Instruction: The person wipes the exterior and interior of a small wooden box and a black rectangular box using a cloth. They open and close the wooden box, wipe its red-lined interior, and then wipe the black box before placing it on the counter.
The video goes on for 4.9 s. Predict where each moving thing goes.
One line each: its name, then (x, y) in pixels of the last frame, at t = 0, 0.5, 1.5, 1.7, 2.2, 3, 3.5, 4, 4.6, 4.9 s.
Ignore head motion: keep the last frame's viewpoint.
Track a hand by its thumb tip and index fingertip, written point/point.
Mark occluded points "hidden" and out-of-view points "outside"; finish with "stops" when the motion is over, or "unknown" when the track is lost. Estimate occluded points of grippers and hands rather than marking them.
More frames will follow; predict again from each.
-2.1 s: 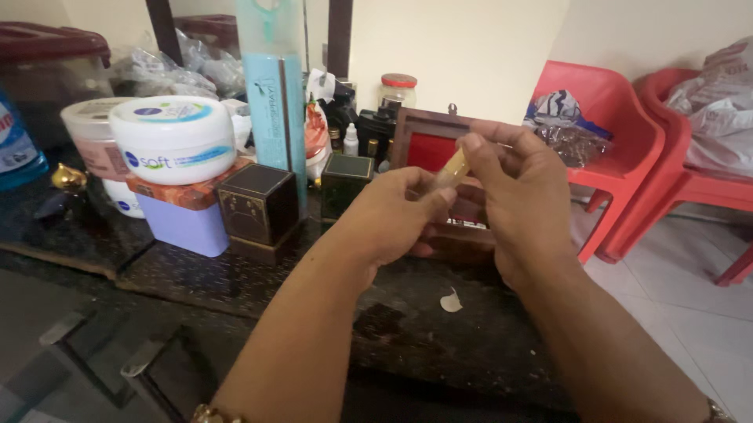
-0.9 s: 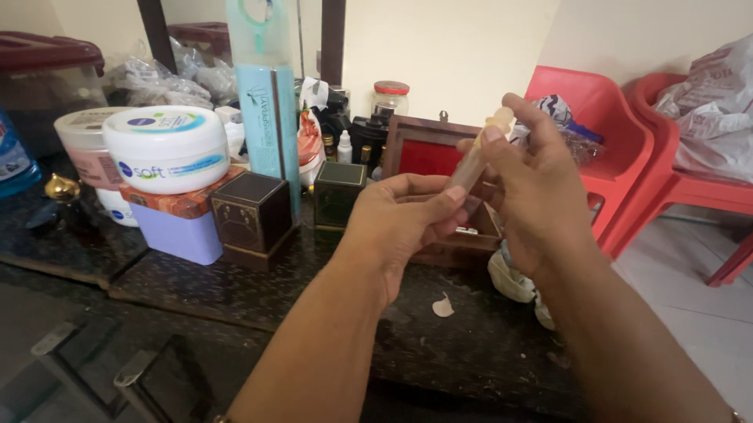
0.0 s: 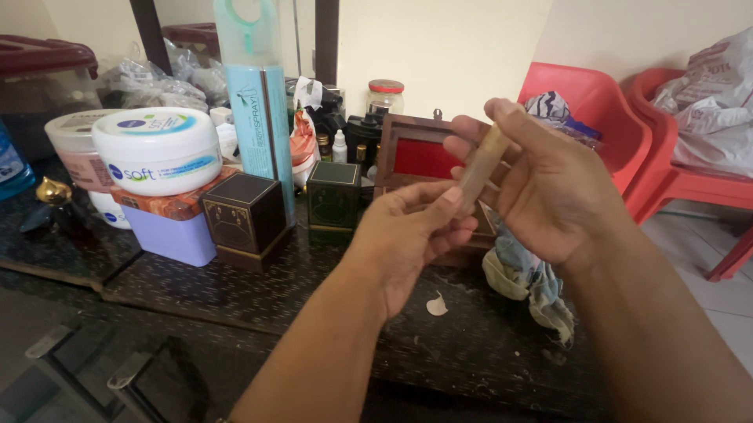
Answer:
small translucent perfume vial: (482, 167) (461, 153) hidden hidden hidden hidden (438, 216) stops
left hand: (456, 194)/(461, 198) (443, 195)/(446, 204) (448, 235)/(434, 229) (449, 239)/(435, 230) (448, 244)/(438, 236) (365, 175)/(364, 174) (326, 198)/(318, 197) (331, 201)/(320, 191) (321, 193)/(315, 191) (320, 208)/(315, 206)
right hand: (508, 105)/(485, 110) (448, 161)/(455, 125) (430, 211)/(423, 199) (426, 207)/(421, 195) (436, 232)/(434, 215) (387, 203)/(383, 185) (337, 253)/(345, 216) (333, 226)/(342, 176) (297, 283)/(305, 255) (291, 300)/(295, 284)

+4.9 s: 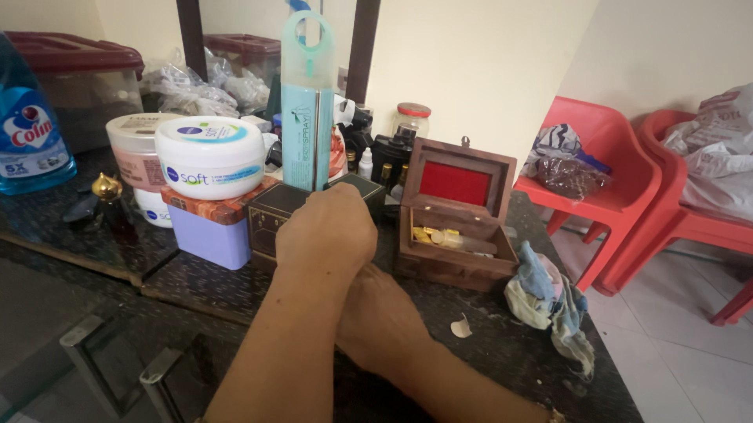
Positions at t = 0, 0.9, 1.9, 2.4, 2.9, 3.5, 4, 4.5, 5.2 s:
blue and white cloth: (547, 300) (547, 300) (547, 300) (547, 300) (539, 266) (527, 218) (438, 271) (436, 285) (442, 278)
wooden box with red lining: (455, 217) (455, 217) (447, 191) (440, 217) (447, 212) (441, 225) (444, 200) (448, 212) (456, 211)
left hand: (351, 218)/(344, 216) (347, 232)/(350, 229) (382, 167)/(380, 161) (406, 265)/(401, 242) (418, 261)/(409, 251) (381, 230)/(379, 231) (394, 231)/(376, 234) (409, 254)/(391, 242) (426, 272)/(373, 230)
right hand: (318, 304)/(321, 289) (421, 243)/(407, 235) (503, 157)/(524, 127) (458, 130)/(489, 91) (508, 262)/(526, 231) (485, 189)/(488, 186) (383, 221)/(385, 212) (401, 229)/(392, 217) (400, 220)/(416, 210)

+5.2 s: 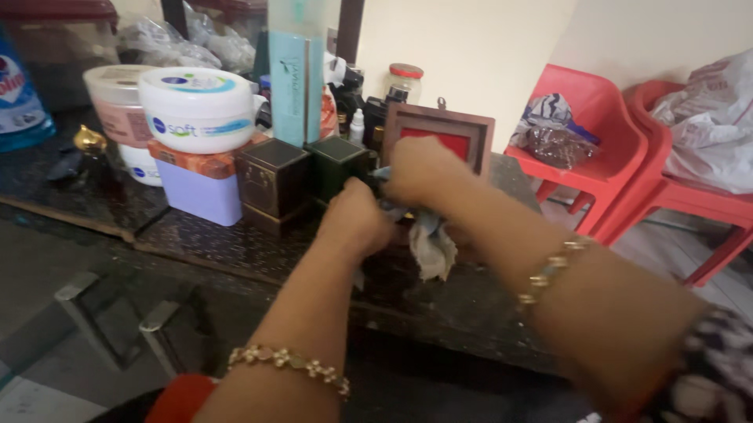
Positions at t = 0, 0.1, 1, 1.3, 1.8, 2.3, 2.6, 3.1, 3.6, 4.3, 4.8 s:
blue and white cloth: (427, 237) (416, 241) (424, 254) (419, 250) (423, 246) (422, 249) (426, 251) (421, 254) (414, 251) (426, 311) (416, 283)
left hand: (413, 236)/(361, 196) (410, 226)/(355, 194) (406, 241)/(345, 196) (403, 235)/(349, 195) (400, 236)/(344, 191) (411, 231)/(348, 193) (412, 235)/(347, 195) (407, 242)/(350, 195) (396, 239)/(350, 197) (399, 248)/(391, 189) (399, 232)/(394, 193)
right hand: (388, 185)/(404, 176) (390, 189)/(401, 178) (389, 202)/(386, 191) (395, 200)/(389, 188) (388, 183)/(392, 178) (385, 195)/(385, 192) (388, 192)/(391, 185) (395, 213)/(395, 201) (390, 211)/(404, 211) (403, 248)/(400, 218) (387, 223)/(395, 207)

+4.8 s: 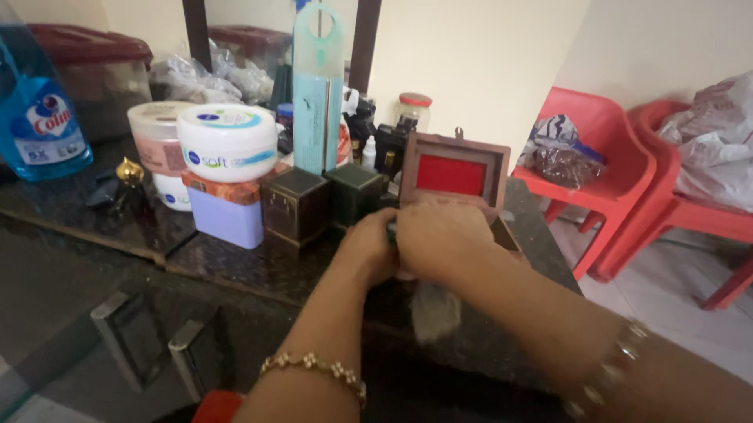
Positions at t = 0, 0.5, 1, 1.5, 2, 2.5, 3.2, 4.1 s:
blue and white cloth: (433, 308) (421, 261) (418, 254) (441, 272) (444, 283) (446, 258) (429, 257) (465, 254)
left hand: (416, 257)/(410, 219) (415, 266)/(392, 222) (408, 267)/(385, 235) (416, 279)/(384, 232) (412, 278)/(380, 228) (411, 280)/(411, 211) (403, 279)/(418, 217) (433, 256)/(441, 233)
right hand: (404, 249)/(411, 234) (403, 217)/(412, 203) (400, 214)/(415, 194) (402, 230)/(423, 220) (408, 227)/(421, 218) (447, 269)/(439, 244) (434, 275)/(432, 254) (465, 270)/(464, 249)

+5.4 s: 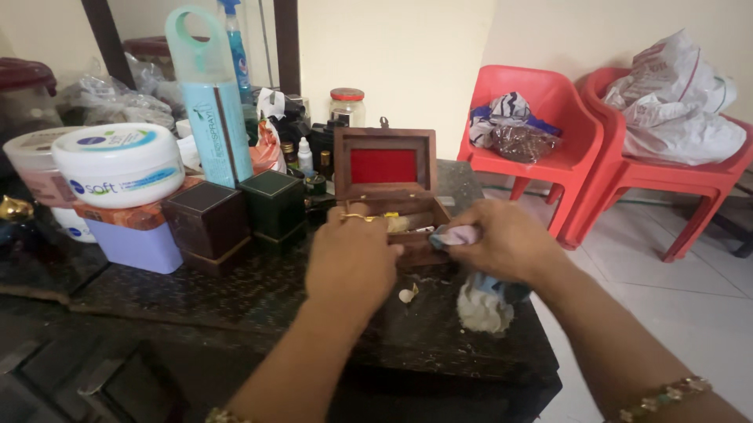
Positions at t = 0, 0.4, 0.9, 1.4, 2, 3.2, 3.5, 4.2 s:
blue and white cloth: (484, 291) (485, 286) (494, 292) (484, 274) (468, 277) (498, 276) (499, 284) (499, 276)
left hand: (396, 254)/(380, 233) (411, 248)/(408, 232) (422, 253)/(400, 243) (437, 265)/(432, 229) (432, 255)/(421, 242) (417, 255)/(423, 242) (421, 255)/(421, 245) (419, 249)/(420, 238)
right hand: (452, 251)/(451, 239) (450, 250)/(444, 229) (471, 264)/(453, 251) (472, 233)/(468, 231) (453, 224)/(459, 223) (457, 237)/(458, 235) (457, 238)/(458, 232) (458, 232)/(467, 234)

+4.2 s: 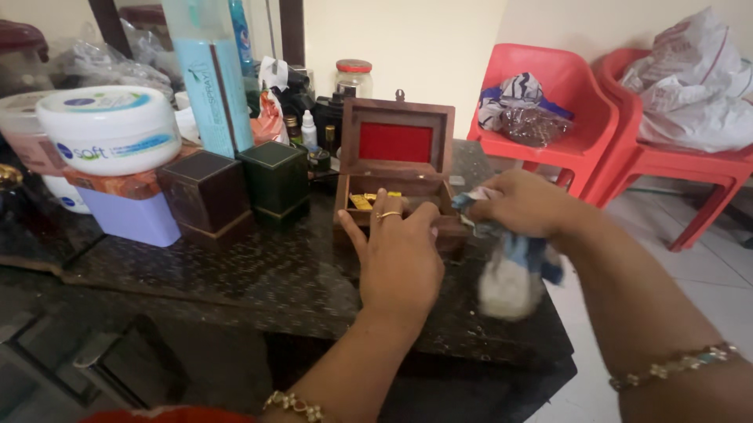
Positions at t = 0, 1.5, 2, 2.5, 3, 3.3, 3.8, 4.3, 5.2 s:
blue and white cloth: (513, 263) (485, 275) (476, 244) (506, 276) (469, 250) (480, 283) (484, 273) (500, 285) (461, 268)
left hand: (431, 232)/(432, 220) (437, 239)/(436, 217) (436, 236)/(435, 225) (438, 237)/(435, 220) (430, 231)/(434, 216) (441, 231)/(434, 217) (367, 204)/(323, 193) (362, 206)/(337, 198) (373, 205)/(341, 196)
right hand: (472, 216)/(481, 218) (461, 205)/(471, 217) (456, 184)/(458, 200) (476, 217)/(487, 226) (442, 190)/(451, 195) (461, 219)/(466, 223) (459, 213)/(458, 218) (459, 220)/(473, 224) (454, 205)/(463, 210)

